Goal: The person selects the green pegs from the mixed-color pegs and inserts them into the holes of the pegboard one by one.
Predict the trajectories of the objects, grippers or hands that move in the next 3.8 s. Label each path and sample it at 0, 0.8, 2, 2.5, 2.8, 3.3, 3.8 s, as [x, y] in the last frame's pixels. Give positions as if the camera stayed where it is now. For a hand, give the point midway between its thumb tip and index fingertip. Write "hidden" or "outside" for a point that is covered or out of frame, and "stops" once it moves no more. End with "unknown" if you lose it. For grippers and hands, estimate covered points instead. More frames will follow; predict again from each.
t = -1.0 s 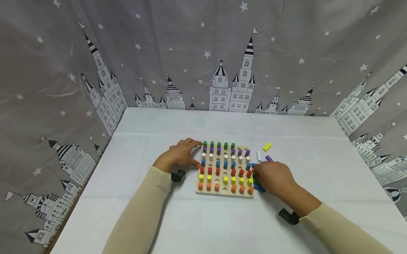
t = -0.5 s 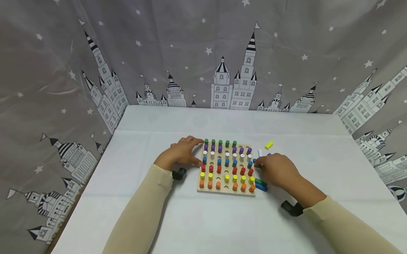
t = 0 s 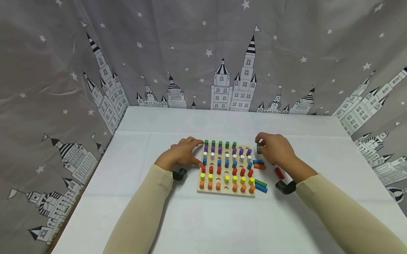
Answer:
green wooden peg: [259, 149] [241, 143] stops
green wooden peg: [261, 183] [261, 183] [261, 183] [258, 179] [260, 168] [262, 151] hidden
right hand: [248, 146] [231, 144] [247, 168] [250, 181] [251, 175] [253, 150] unknown

